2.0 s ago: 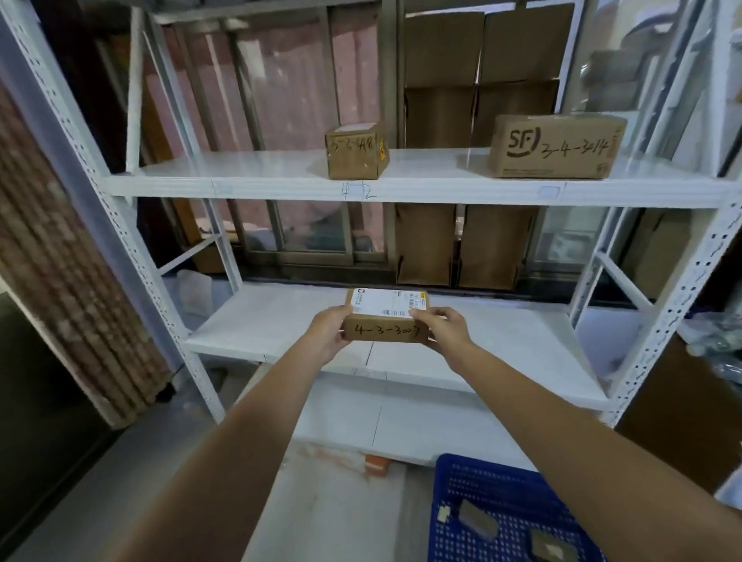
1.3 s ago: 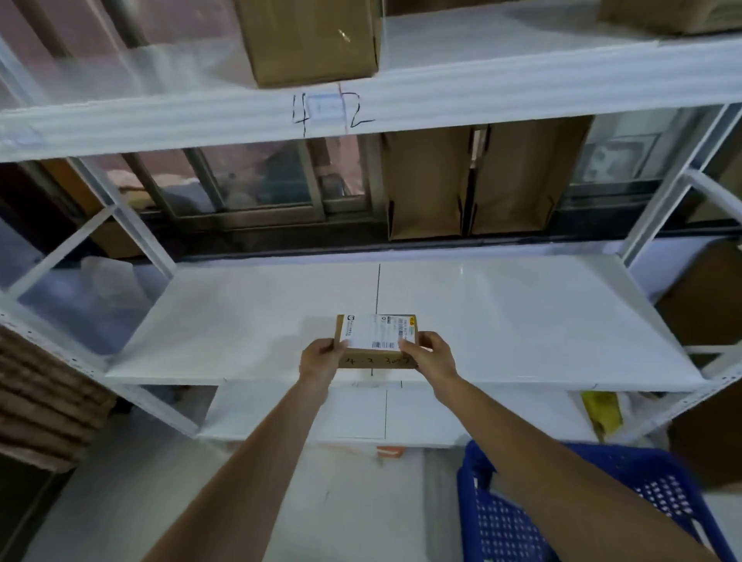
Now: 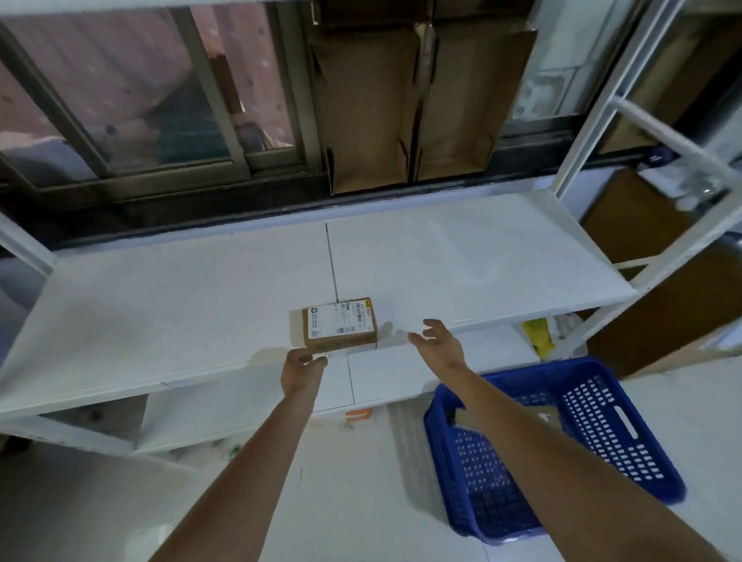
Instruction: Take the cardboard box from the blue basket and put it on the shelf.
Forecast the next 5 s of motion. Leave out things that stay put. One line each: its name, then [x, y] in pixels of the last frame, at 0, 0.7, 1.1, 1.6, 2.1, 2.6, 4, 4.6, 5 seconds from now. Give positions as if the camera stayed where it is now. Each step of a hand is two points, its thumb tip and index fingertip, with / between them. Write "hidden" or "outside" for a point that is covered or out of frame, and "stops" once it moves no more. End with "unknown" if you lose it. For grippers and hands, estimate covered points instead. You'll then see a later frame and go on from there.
cardboard box marked 2-3-8160: hidden [539, 463] [539, 463] [539, 463] [539, 463] [539, 463] [674, 407] outside outside
left hand: [323, 361]/[313, 353] [643, 394]/[607, 374] [710, 401]/[674, 380] [666, 371]/[635, 359] [592, 419]/[575, 417] [521, 456]/[506, 462] [639, 402]/[617, 407] outside outside
right hand: [408, 332]/[422, 322] [695, 406]/[683, 378] outside/[735, 380] [701, 374]/[685, 355] [622, 413]/[612, 403] [538, 440]/[532, 433] [677, 391]/[663, 391] outside outside

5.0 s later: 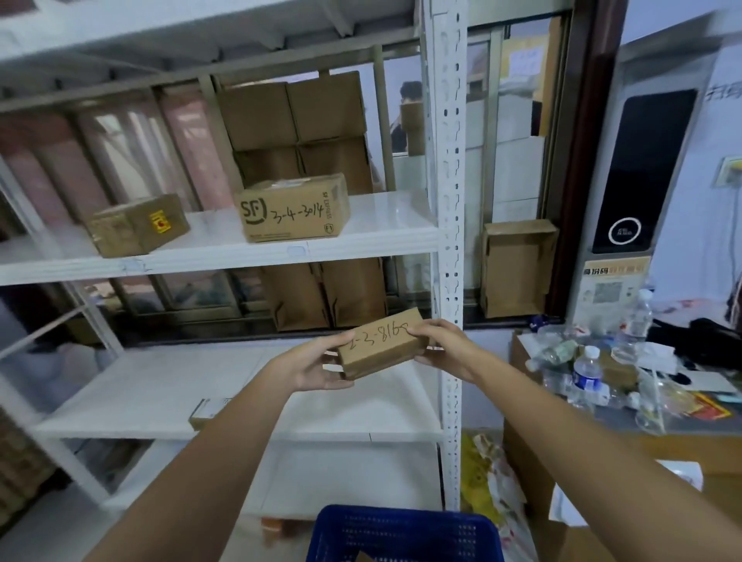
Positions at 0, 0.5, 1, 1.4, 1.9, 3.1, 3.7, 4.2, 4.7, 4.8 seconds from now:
cardboard box marked 2-3-8160: [381, 343] [312, 338] [53, 327] outside outside outside outside outside hidden hidden
left hand: [357, 337]/[359, 347] [275, 323]/[282, 332] outside/[30, 320] outside outside outside [45, 159]/[43, 144] [186, 293]/[191, 284] [282, 388]/[286, 375] [293, 401]/[297, 390]
right hand: [405, 333]/[412, 328] [338, 338]/[344, 330] [94, 329]/[116, 316] outside outside [1, 1]/outside [103, 170]/[121, 149] [222, 302]/[249, 280] [309, 396]/[329, 378] [322, 410]/[338, 392]

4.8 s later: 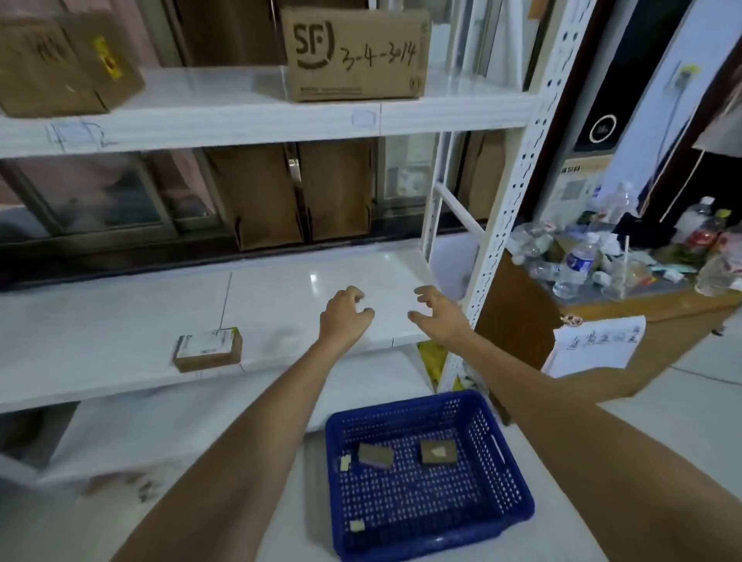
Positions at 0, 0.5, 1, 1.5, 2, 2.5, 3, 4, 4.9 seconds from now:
cardboard box marked 4-2-2009: [374, 455] [374, 455] [374, 455] [374, 457] [384, 452] [422, 382] [487, 274] [400, 181] outside
left hand: [368, 311]/[362, 299] [381, 382]/[375, 373] [379, 442]/[375, 440] [362, 450]/[348, 441] [369, 445]/[361, 445] [413, 383]/[403, 382] [475, 236]/[463, 246] [425, 194]/[397, 124] outside
right hand: [409, 314]/[416, 295] [422, 379]/[424, 365] [404, 440]/[406, 424] [386, 454]/[395, 442] [397, 445]/[405, 443] [439, 363]/[447, 366] [484, 228]/[469, 234] [428, 116]/[407, 207] outside

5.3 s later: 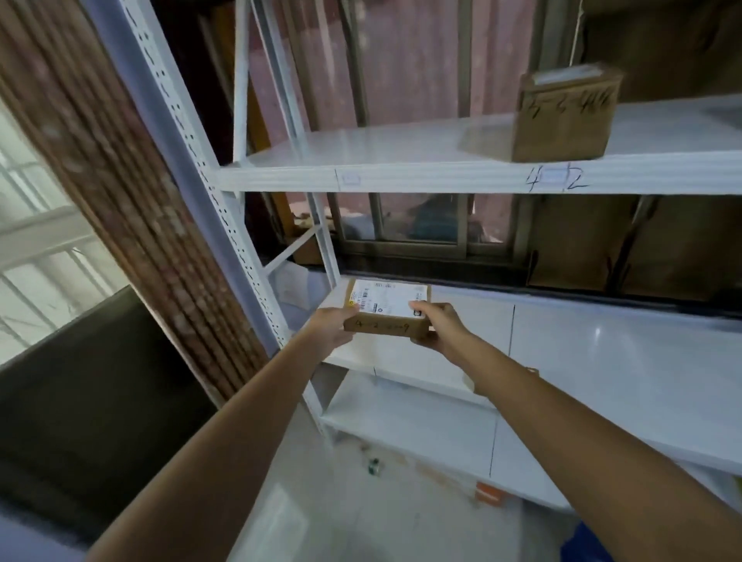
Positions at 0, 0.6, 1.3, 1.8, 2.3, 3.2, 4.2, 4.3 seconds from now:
cardboard box marked 4-2-2009: [386, 307] [381, 337] [379, 350] stops
left hand: [360, 308]/[356, 315] [361, 334]/[360, 340] [362, 350]/[361, 353] [362, 327]/[358, 324] [459, 350]/[457, 343] outside outside outside
right hand: [407, 303]/[418, 309] [392, 343]/[401, 346] [391, 355]/[398, 355] [407, 348]/[422, 353] [497, 375]/[511, 373] outside outside outside

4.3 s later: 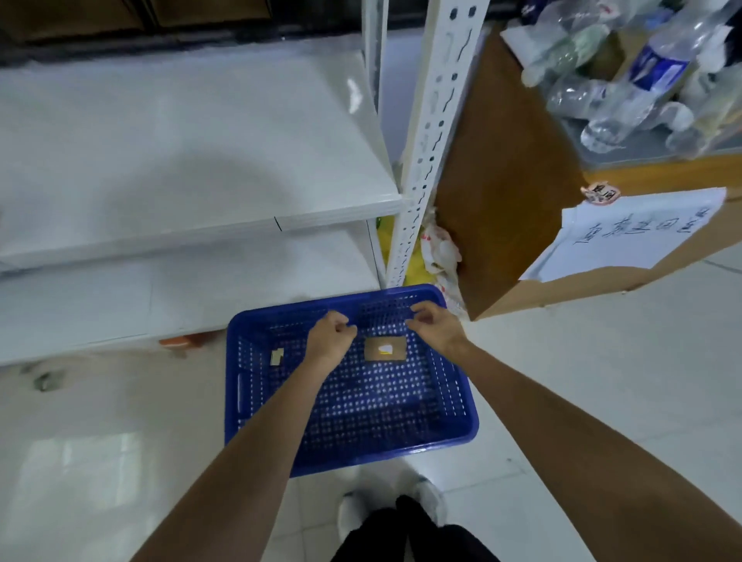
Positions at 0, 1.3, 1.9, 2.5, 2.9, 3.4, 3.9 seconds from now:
cardboard box marked 3-2-3187: [385, 349] [380, 347] [389, 280] hidden hidden hidden hidden
left hand: [355, 324]/[348, 320] [364, 353]/[355, 348] [352, 291]/[337, 290] unknown
right hand: [404, 321]/[408, 313] [398, 337]/[402, 339] [426, 257]/[431, 257] unknown

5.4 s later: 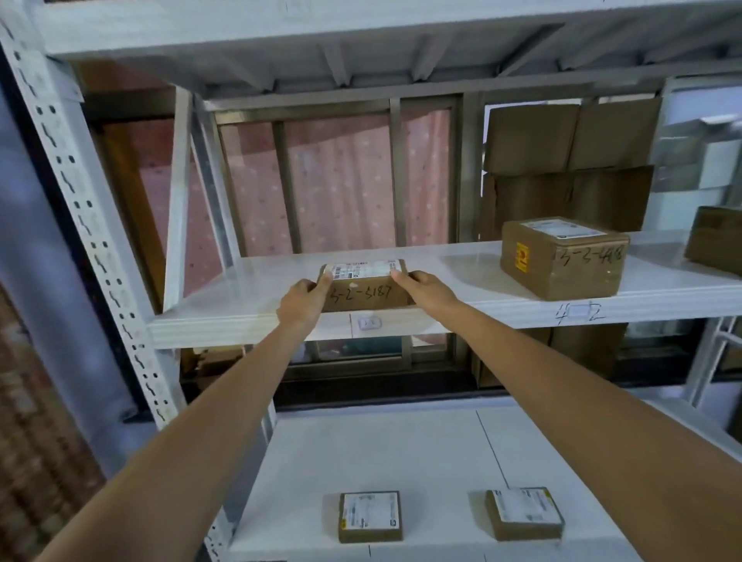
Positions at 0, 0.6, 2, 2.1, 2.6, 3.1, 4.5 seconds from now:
left hand: [330, 270]/[321, 291] [318, 265]/[313, 288] [475, 240]/[451, 252] [456, 210]/[432, 223] outside outside outside
right hand: [390, 267]/[397, 282] [402, 261]/[412, 271] [662, 252]/[634, 249] [634, 231]/[612, 235] outside outside outside

